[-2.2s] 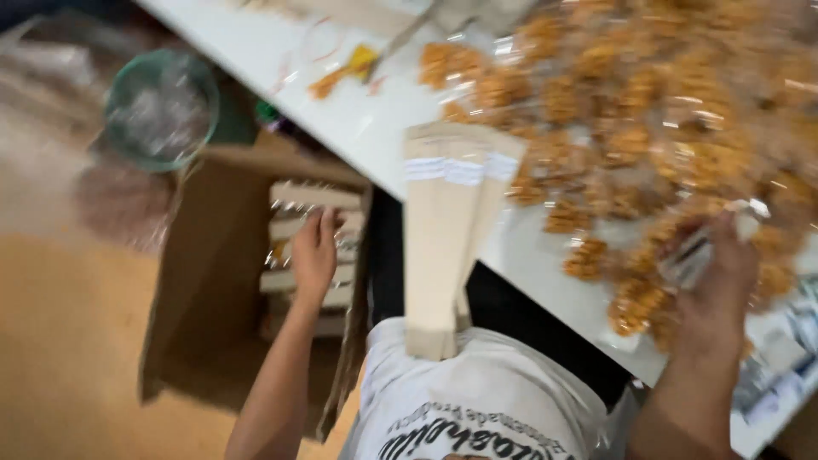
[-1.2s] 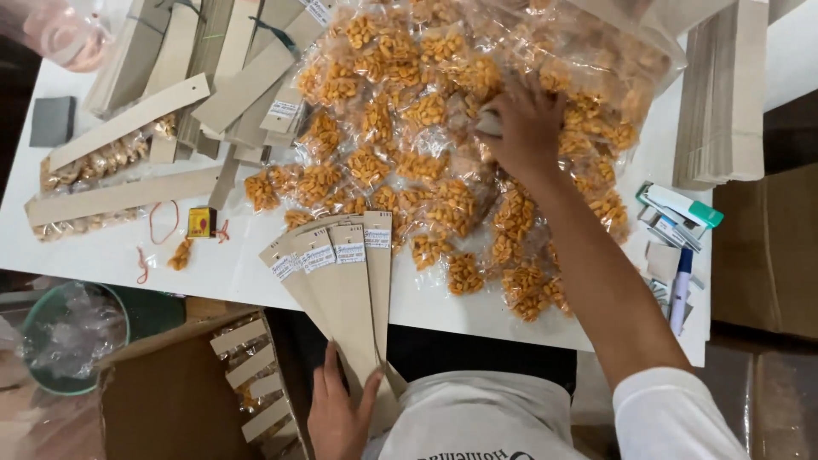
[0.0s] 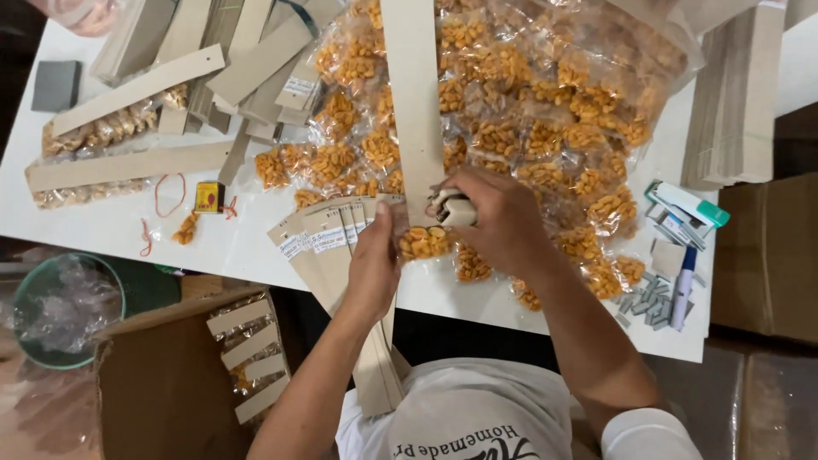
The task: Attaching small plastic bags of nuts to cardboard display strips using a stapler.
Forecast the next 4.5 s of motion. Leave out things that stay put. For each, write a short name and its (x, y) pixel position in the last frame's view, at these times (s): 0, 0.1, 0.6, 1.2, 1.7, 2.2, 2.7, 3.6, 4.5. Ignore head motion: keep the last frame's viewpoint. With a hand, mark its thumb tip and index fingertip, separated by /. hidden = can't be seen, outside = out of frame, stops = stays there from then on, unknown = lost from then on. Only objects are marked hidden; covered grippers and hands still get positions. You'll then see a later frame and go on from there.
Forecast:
beige metal stapler: (454, 208) (453, 206) (461, 168) (437, 173) (441, 237) (477, 167) (441, 177) (464, 235) (441, 146)
labeled cardboard display strip: (414, 102) (411, 110) (392, 113) (427, 114) (368, 104) (329, 103) (395, 100) (322, 109) (390, 104)
small bag of orange nuts: (423, 240) (427, 240) (421, 227) (430, 234) (413, 222) (394, 217) hidden hidden hidden
small bag of orange nuts: hidden hidden hidden hidden hidden (464, 199) (412, 221) (401, 225) (414, 222)
left hand: (384, 195)/(423, 215) (416, 213)/(423, 222) (402, 195)/(410, 186) (412, 222)/(399, 186) (397, 194)/(404, 184) (371, 199)/(379, 186) (380, 179)/(417, 198) (375, 210)/(380, 201) (395, 205)/(402, 234)
right hand: (437, 222)/(443, 197) (433, 216)/(436, 191) (426, 186)/(435, 165) (399, 169)/(410, 161) (436, 210)/(442, 209) (474, 187)/(485, 172) (416, 185)/(429, 173) (474, 231)/(478, 214) (421, 117)/(404, 124)

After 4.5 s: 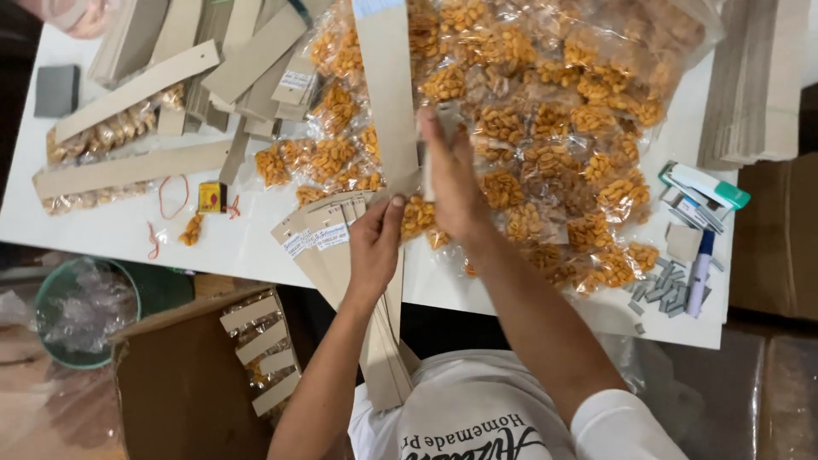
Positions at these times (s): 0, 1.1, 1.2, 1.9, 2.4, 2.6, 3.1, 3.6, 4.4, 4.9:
beige metal stapler: (441, 138) (423, 157) (424, 154) (438, 138) (437, 161) (436, 156) (446, 158) (491, 146) (445, 157) (449, 143)
labeled cardboard display strip: (387, 96) (365, 97) (362, 97) (362, 130) (377, 116) (372, 120) (431, 118) (404, 135) (429, 139) (402, 155)
small bag of orange nuts: hidden hidden hidden hidden (411, 208) (419, 210) (443, 213) (432, 218) hidden hidden
small bag of orange nuts: hidden hidden hidden hidden hidden hidden hidden (498, 180) (445, 221) (429, 217)
left hand: (396, 200)/(405, 229) (381, 187)/(385, 177) (394, 182)/(406, 170) (390, 203)/(398, 219) (379, 180)/(395, 183) (396, 191)/(408, 188) (428, 200)/(434, 223) (402, 193)/(405, 185) (423, 207)/(434, 223) (399, 183)/(402, 175)
right hand: (418, 109)/(402, 116) (399, 176)/(412, 163) (402, 165)/(413, 155) (441, 151)/(440, 104) (422, 173)/(433, 168) (418, 171)/(427, 156) (444, 90)/(423, 89) (469, 169)/(467, 165) (440, 100)/(416, 116) (459, 149)/(465, 145)

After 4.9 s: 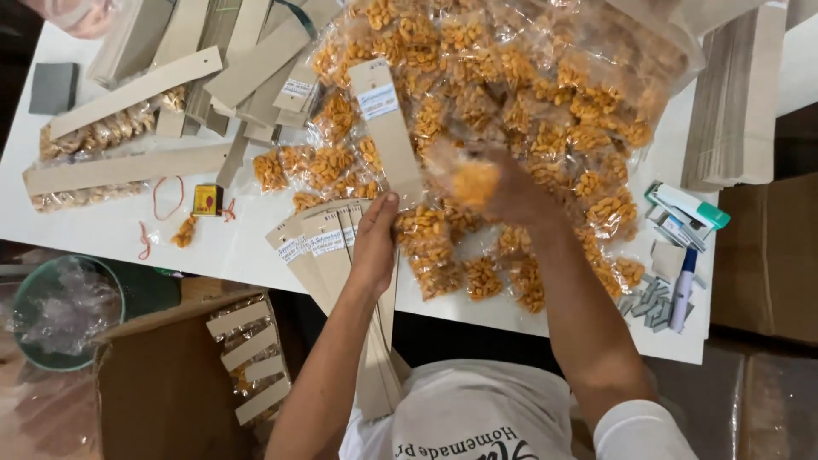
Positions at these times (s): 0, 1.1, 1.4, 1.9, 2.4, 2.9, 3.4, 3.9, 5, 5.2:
beige metal stapler: (445, 156) (554, 113) (458, 162) (450, 141) (495, 100) (433, 159) (432, 147) (449, 170) (431, 149) (439, 158)
labeled cardboard display strip: (399, 166) (401, 175) (413, 177) (416, 184) (396, 185) (402, 191) (417, 191) (402, 193) (422, 200) (431, 197)
small bag of orange nuts: (473, 181) (426, 218) hidden hidden hidden hidden hidden hidden hidden hidden
small bag of orange nuts: hidden hidden (437, 212) (428, 219) (417, 216) hidden hidden hidden hidden hidden
small bag of orange nuts: hidden hidden hidden hidden hidden (411, 206) (428, 222) (410, 205) hidden hidden
small bag of orange nuts: hidden hidden hidden hidden hidden hidden hidden (435, 120) (427, 214) (436, 222)
left hand: (395, 193)/(398, 185) (402, 192)/(395, 186) (389, 189)/(410, 208) (408, 193)/(407, 231) (388, 192)/(381, 227) (383, 159)/(404, 178) (418, 189)/(430, 218) (380, 177)/(382, 170) (412, 200)/(430, 208) (424, 211)/(434, 199)
right hand: (454, 163)/(460, 159) (549, 118)/(558, 106) (435, 178)/(441, 160) (439, 109)/(418, 135) (498, 110)/(505, 99) (408, 160)/(417, 164) (432, 104)/(411, 134) (462, 143)/(454, 155) (446, 96)/(421, 123) (448, 106)/(426, 143)

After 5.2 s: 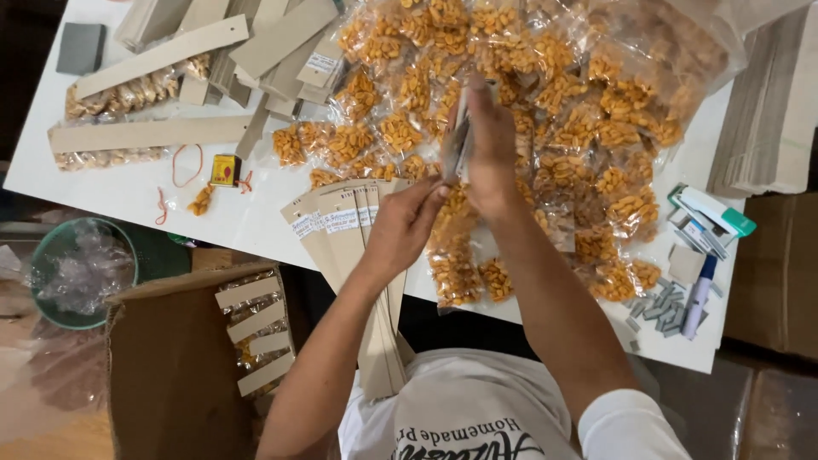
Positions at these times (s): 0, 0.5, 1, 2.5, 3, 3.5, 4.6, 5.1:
beige metal stapler: (464, 138) (539, 148) hidden (491, 290) (464, 266) (490, 247) (517, 166) (478, 187)
labeled cardboard display strip: (451, 179) (330, 228) (104, 394) hidden hidden hidden hidden hidden
labeled cardboard display strip: hidden hidden hidden (335, 255) (355, 196) (397, 152) (435, 121) (476, 124)
small bag of orange nuts: (454, 204) (367, 276) (150, 387) hidden hidden hidden hidden hidden
small bag of orange nuts: hidden hidden hidden (455, 251) (455, 251) (452, 226) (460, 235) (466, 230)
left hand: (444, 193)/(454, 181) (318, 260)/(329, 239) (107, 404)/(102, 395) (358, 352)/(343, 352) (371, 300)/(362, 295) (385, 254)/(391, 246) (436, 214)/(443, 202) (441, 224)/(438, 196)
right hand: (478, 84)/(451, 122) (574, 104)/(546, 126) unknown

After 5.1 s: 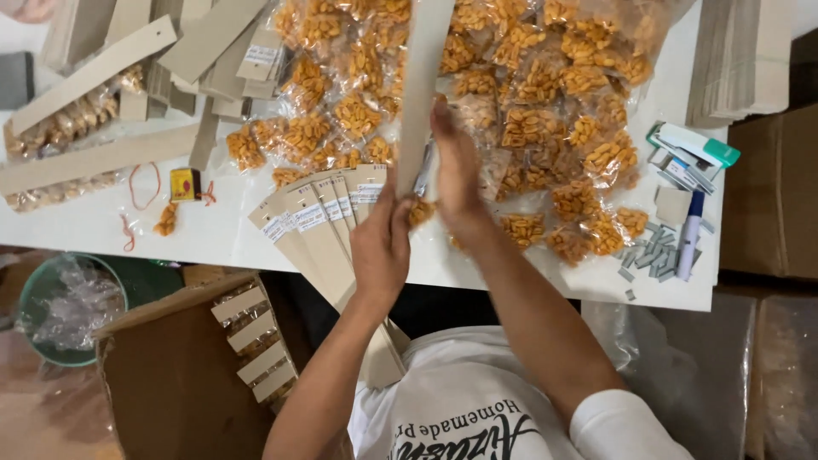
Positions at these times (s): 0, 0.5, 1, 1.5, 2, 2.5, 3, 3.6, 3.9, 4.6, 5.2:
beige metal stapler: (433, 164) (474, 144) (426, 145) (441, 165) (521, 161) (449, 132) (468, 124) (438, 147) (438, 145) (455, 154) (442, 150)
labeled cardboard display strip: (421, 96) (329, 90) (370, 96) (426, 97) (368, 87) (389, 91) (363, 96) (378, 93) (419, 93) (387, 100) (429, 113)
small bag of orange nuts: (419, 212) (375, 212) hidden hidden hidden hidden hidden hidden hidden hidden hidden
small bag of orange nuts: hidden hidden hidden hidden (444, 176) (422, 212) (424, 219) hidden hidden hidden hidden
small bag of orange nuts: hidden hidden hidden hidden hidden hidden hidden hidden hidden (458, 179) (436, 217)
left hand: (403, 209)/(395, 180) (366, 184)/(380, 178) (391, 184)/(400, 202) (421, 209)/(433, 214) (396, 190)/(400, 179) (400, 195)/(415, 214) (398, 196)/(406, 186) (403, 182)/(419, 188) (416, 201)/(425, 222) (392, 172)/(400, 170) (421, 200)/(422, 232)
right hand: (431, 116)/(422, 128) (429, 168)/(432, 163) (392, 159)/(410, 148) (442, 129)/(420, 152) (474, 181)/(477, 178) (408, 144)/(417, 146) (478, 129)/(482, 95) (411, 158)/(425, 152) (430, 94)/(406, 107) (433, 166)/(441, 166) (443, 99)/(415, 119)

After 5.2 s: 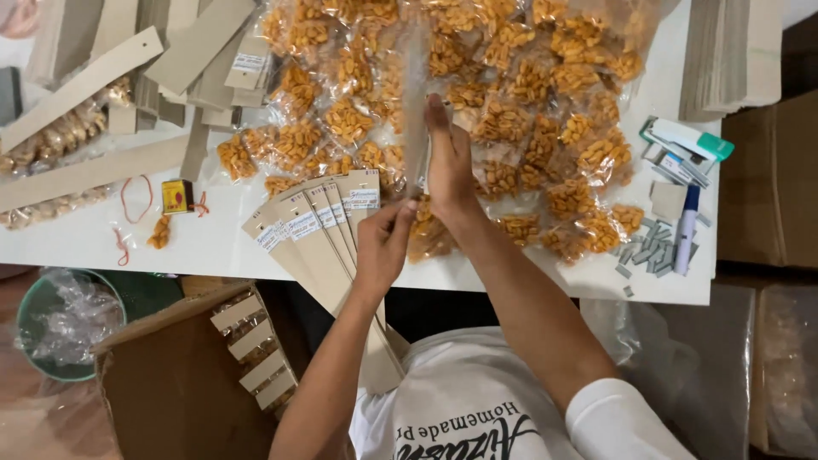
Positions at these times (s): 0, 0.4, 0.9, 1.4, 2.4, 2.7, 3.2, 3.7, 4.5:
beige metal stapler: (428, 153) (503, 160) (437, 149) (433, 160) (497, 142) (463, 158) (523, 195) (460, 147) (455, 131)
labeled cardboard display strip: (415, 115) (361, 126) (390, 125) (417, 139) (401, 151) (422, 143) (447, 151) (395, 163) (393, 155)
small bag of orange nuts: (427, 220) (410, 205) hidden hidden hidden hidden hidden hidden hidden
small bag of orange nuts: hidden hidden (416, 201) (432, 217) (438, 212) (444, 220) (445, 251) (431, 259) (442, 246)
left hand: (411, 203)/(413, 235) (387, 180)/(383, 170) (392, 170)/(415, 179) (417, 200)/(427, 204) (418, 196)/(420, 197) (428, 195)/(433, 182) (437, 217)/(451, 216) (411, 234)/(419, 231) (410, 224)/(418, 219)
right hand: (427, 101)/(400, 123) (503, 160)/(510, 147) (417, 160)/(427, 150) (436, 101)/(408, 133) (504, 112)/(482, 111) (451, 122)/(429, 130) (526, 221)/(505, 175) (663, 272)/(669, 264) (472, 199)/(475, 198)

